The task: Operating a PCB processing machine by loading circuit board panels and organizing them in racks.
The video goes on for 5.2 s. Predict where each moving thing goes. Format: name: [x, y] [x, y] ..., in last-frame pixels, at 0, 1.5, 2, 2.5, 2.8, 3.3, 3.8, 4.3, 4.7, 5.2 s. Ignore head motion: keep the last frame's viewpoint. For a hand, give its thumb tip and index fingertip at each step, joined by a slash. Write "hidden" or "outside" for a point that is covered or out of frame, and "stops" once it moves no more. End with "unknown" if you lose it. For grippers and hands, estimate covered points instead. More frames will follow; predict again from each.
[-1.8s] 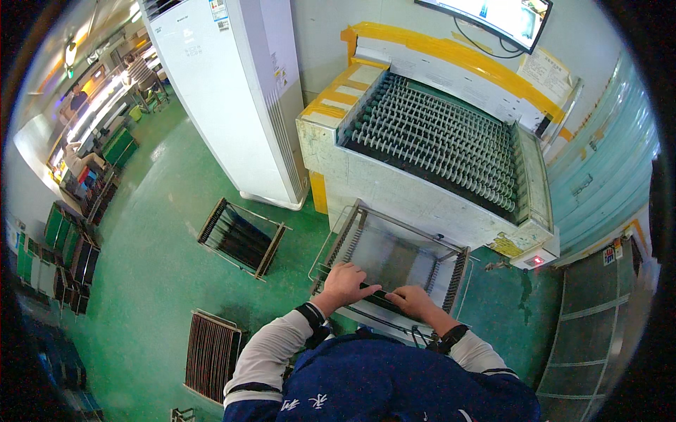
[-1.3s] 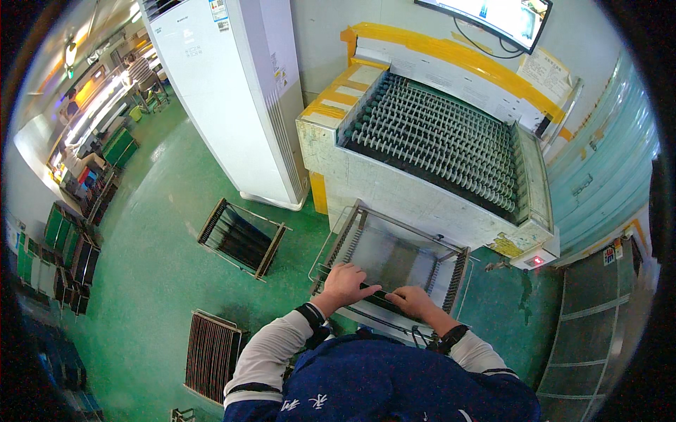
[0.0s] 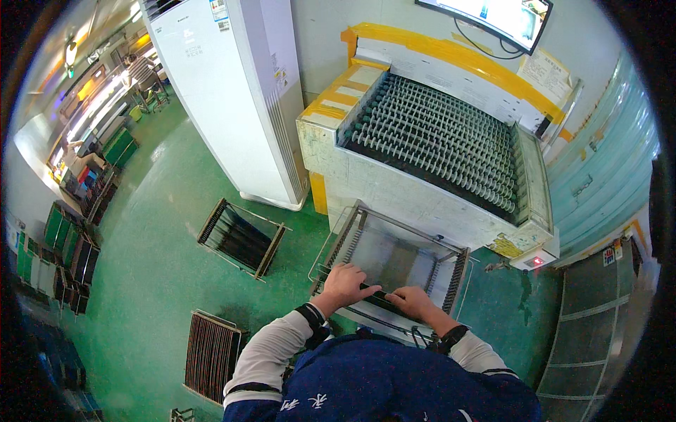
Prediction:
left hand: [377, 290]/[358, 284] [377, 290]/[359, 284] [377, 289]/[358, 284] [377, 289]/[358, 284] [377, 289]/[358, 284] [377, 290]/[358, 284] [377, 289]/[358, 284] [376, 289]/[358, 284] [376, 291]/[359, 284] [365, 315]/[365, 302]

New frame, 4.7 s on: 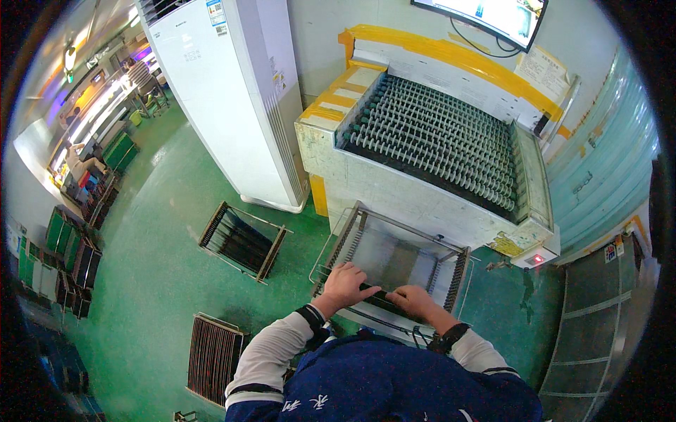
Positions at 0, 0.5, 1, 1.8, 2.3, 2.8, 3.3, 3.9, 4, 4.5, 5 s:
green circuit board panel: [378, 295] [373, 298] [373, 298] [398, 270] [443, 159] [449, 129] [445, 121] [448, 116] [445, 115] stops
left hand: [377, 291]/[360, 284] [366, 315]/[365, 302] [371, 311]/[357, 304] [383, 309]/[363, 300] [386, 305]/[364, 300] [384, 306]/[366, 297] [381, 306]/[362, 298] [384, 305]/[366, 296] [383, 306]/[364, 298] [384, 305]/[364, 297] [388, 306]/[369, 295]
right hand: [389, 297]/[394, 299] [389, 298]/[394, 300] [392, 303]/[395, 301] [451, 267]/[461, 262] [494, 188]/[492, 181] [458, 153]/[455, 151] [437, 158]/[441, 150] [434, 145]/[440, 136] [430, 141]/[437, 132] [431, 156]/[431, 148] [402, 290]/[399, 269]

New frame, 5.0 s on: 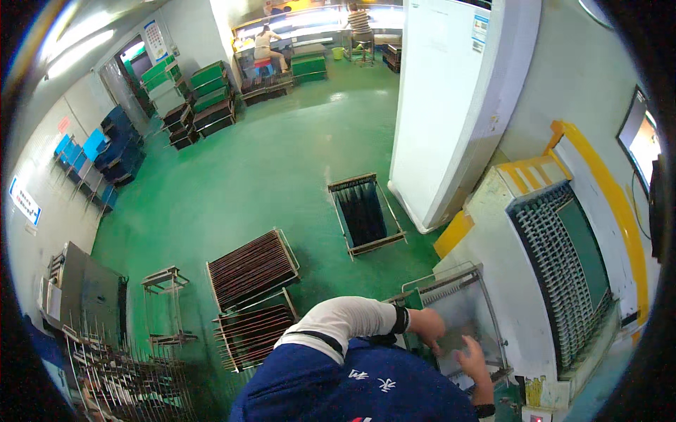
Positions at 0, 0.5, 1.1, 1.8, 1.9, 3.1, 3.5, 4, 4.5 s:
green circuit board panel: hidden hidden hidden [435, 336] [434, 336] [444, 337] [533, 302] [564, 284] [577, 276]
left hand: [434, 356]/[428, 337] [431, 358]/[431, 336] [430, 359]/[436, 338] [423, 352]/[436, 340] [421, 351]/[431, 340] [421, 346]/[423, 341] [422, 345]/[423, 337] stops
right hand: [452, 354]/[464, 338] [443, 351]/[437, 353] [441, 354]/[440, 357] [443, 350]/[449, 351] [444, 350]/[450, 352] [480, 363]/[486, 361] [565, 352]/[569, 346] [563, 332]/[564, 331] [557, 307]/[552, 304]

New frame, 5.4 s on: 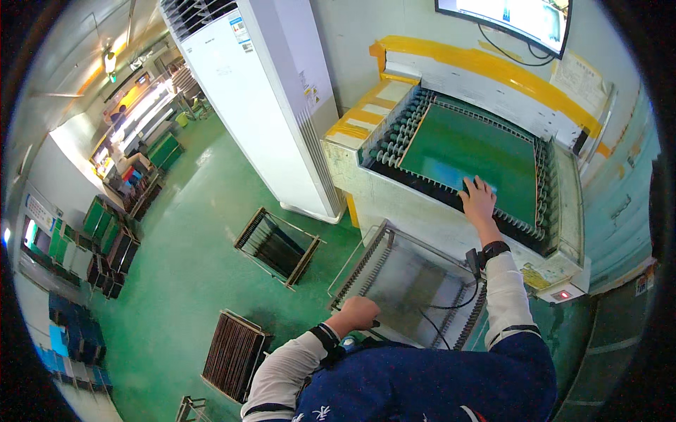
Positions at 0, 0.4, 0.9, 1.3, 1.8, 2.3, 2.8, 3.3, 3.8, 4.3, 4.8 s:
green circuit board panel: [474, 157] [473, 158] [450, 155] stops
left hand: [368, 322]/[371, 318] [374, 324]/[369, 317] [374, 324]/[370, 317] [378, 323]/[372, 316] stops
right hand: [462, 195]/[467, 179] [463, 193]/[468, 177] [424, 245]/[428, 229] [387, 333]/[388, 320] [390, 330]/[390, 321] stops

